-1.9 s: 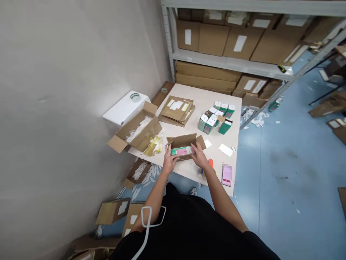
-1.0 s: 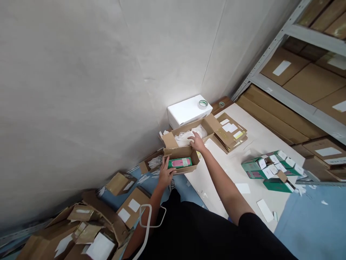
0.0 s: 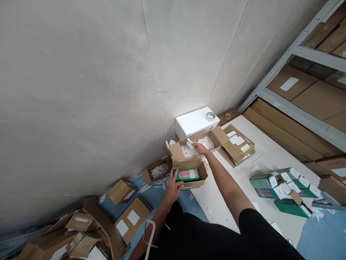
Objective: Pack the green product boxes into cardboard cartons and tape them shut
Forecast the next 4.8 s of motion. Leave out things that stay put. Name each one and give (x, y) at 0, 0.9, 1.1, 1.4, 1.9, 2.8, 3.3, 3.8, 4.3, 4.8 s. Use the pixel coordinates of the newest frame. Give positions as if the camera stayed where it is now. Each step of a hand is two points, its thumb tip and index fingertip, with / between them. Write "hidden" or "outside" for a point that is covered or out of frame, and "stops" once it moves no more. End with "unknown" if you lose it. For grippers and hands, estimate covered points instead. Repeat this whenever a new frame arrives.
small cardboard carton: (189, 173) (232, 193) (240, 199) (240, 201) (232, 200) (231, 198) (230, 199) (232, 197) (232, 197) (229, 199)
green product box: (188, 175) (231, 197) (239, 202) (239, 202) (234, 197) (234, 198) (234, 198) hidden hidden hidden
white paper filler strips: (192, 143) (241, 198) (252, 207) (250, 207) (238, 200) (238, 198) (238, 198) (238, 198) hidden hidden
left hand: (181, 184)/(184, 185) (226, 203)/(226, 202) (231, 204)/(231, 203) (231, 200)/(230, 200) (222, 184)/(219, 179) (216, 189)/(226, 186) (216, 197)/(224, 190) (225, 190)/(226, 180) (227, 199)/(234, 191) (221, 208)/(229, 196)
right hand: (196, 148)/(190, 144) (246, 210)/(241, 200) (258, 216)/(254, 205) (254, 218)/(256, 208) (242, 219)/(253, 216) (233, 224)/(240, 211) (232, 227)/(238, 212) (243, 215)/(247, 216) (243, 214)/(250, 218) (252, 238)/(251, 237)

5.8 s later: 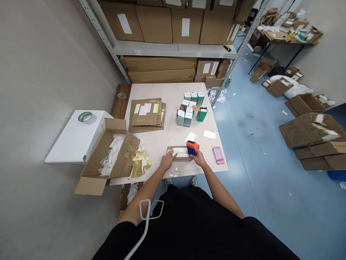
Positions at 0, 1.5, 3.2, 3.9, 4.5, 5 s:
small cardboard carton: (180, 154) (178, 156) (178, 155) (184, 155) (190, 155) (189, 155)
orange and blue tape dispenser: (192, 148) (180, 153) (178, 153) (183, 153) (202, 153) (212, 156)
left hand: (169, 160)/(178, 154) (173, 148)/(174, 148) (167, 153)/(166, 153) (174, 151)/(175, 153) (179, 151)/(178, 152) (177, 151)/(177, 152)
right hand: (190, 155)/(191, 149) (179, 157)/(181, 156) (177, 153)/(184, 154) (182, 154)/(188, 153) (203, 153)/(209, 154) (212, 155)/(218, 156)

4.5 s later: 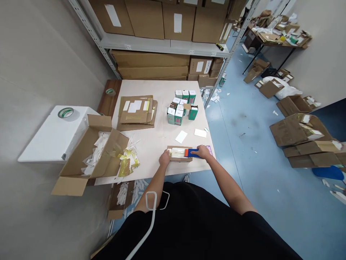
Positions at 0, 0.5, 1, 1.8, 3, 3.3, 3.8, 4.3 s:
small cardboard carton: (180, 154) (179, 154) (167, 152) (168, 155) (171, 151) (162, 151) (156, 154) (161, 155)
orange and blue tape dispenser: (191, 152) (201, 155) (174, 151) (166, 148) (187, 151) (169, 151) (150, 151) (154, 154)
left hand: (168, 151)/(168, 151) (167, 150)/(167, 151) (154, 147)/(155, 148) (159, 146)/(161, 144) (160, 145)/(163, 145) (148, 147)/(150, 148) (143, 149)/(147, 149) (150, 152)/(153, 152)
right hand: (192, 153)/(198, 153) (201, 154)/(207, 156) (175, 151)/(182, 154) (165, 148)/(173, 147) (187, 149)/(194, 152) (170, 149)/(177, 152) (150, 150)/(158, 151) (154, 154)/(161, 152)

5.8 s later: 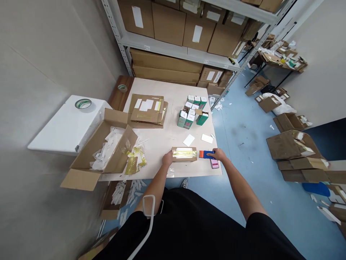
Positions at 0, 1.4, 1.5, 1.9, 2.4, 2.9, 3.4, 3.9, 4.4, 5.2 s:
small cardboard carton: (184, 155) (162, 153) (163, 153) (166, 153) (167, 152) (167, 151) (167, 151) (171, 138) (175, 136) (177, 136)
orange and blue tape dispenser: (206, 155) (169, 149) (169, 149) (186, 150) (189, 155) (199, 156) stops
left hand: (173, 151)/(173, 153) (160, 144)/(158, 141) (159, 144)/(158, 141) (161, 144)/(159, 142) (161, 145)/(159, 142) (161, 144)/(159, 142) (163, 144)/(162, 142) (166, 146)/(166, 142) (174, 147)/(171, 139) (174, 146)/(169, 139)
right hand: (207, 154)/(213, 155) (169, 148)/(176, 148) (169, 148)/(176, 148) (188, 150)/(194, 151) (188, 155)/(192, 154) (192, 156)/(192, 154) (170, 150)/(178, 144) (178, 151)/(183, 143) (188, 141)/(193, 137) (193, 134)/(192, 136)

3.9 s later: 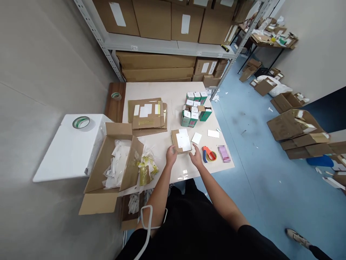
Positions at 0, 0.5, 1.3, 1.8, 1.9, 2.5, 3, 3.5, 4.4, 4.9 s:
white shipping label: (196, 138) (199, 134) (197, 133) (206, 129) (208, 127) (202, 117) (201, 116) (201, 119) (210, 129) (211, 129)
left hand: (176, 149)/(176, 145) (184, 148)/(178, 140) (183, 147)/(176, 141) (202, 131)/(198, 130) (208, 131)/(203, 131) (206, 120)/(201, 121) (205, 121)/(199, 122) (204, 124)/(195, 120) (213, 128)/(209, 129) (212, 127)/(209, 129)
right hand: (190, 152)/(193, 143) (197, 140)/(200, 135) (200, 131)/(199, 134) (211, 126)/(209, 127) (212, 123)/(210, 124) (213, 124)/(211, 126) (211, 125)/(209, 126) (211, 125)/(210, 127) (214, 128)/(213, 131) (214, 126)/(212, 128)

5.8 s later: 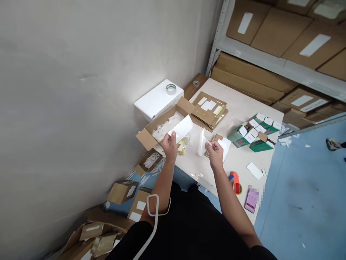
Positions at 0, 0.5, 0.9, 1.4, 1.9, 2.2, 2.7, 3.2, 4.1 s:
white shipping label: (181, 129) (98, 155) (73, 181) (117, 141) (194, 133) (207, 140) (216, 146) stops
label backing paper: (202, 142) (127, 156) (124, 160) hidden hidden hidden hidden hidden hidden
left hand: (174, 132)/(176, 133) (89, 159)/(99, 159) (68, 184)/(78, 184) (117, 152)/(120, 150) (187, 147)/(183, 132) (203, 143)/(198, 141) (209, 149)/(207, 147) (209, 150)/(208, 148) (211, 149)/(211, 144)
right hand: (206, 142)/(208, 146) (126, 155)/(133, 155) (121, 159)/(124, 161) (118, 147)/(124, 152) (191, 139)/(192, 146) (208, 146)/(209, 153) (215, 153)/(219, 153) (214, 154)/(217, 153) (213, 156)/(219, 154)

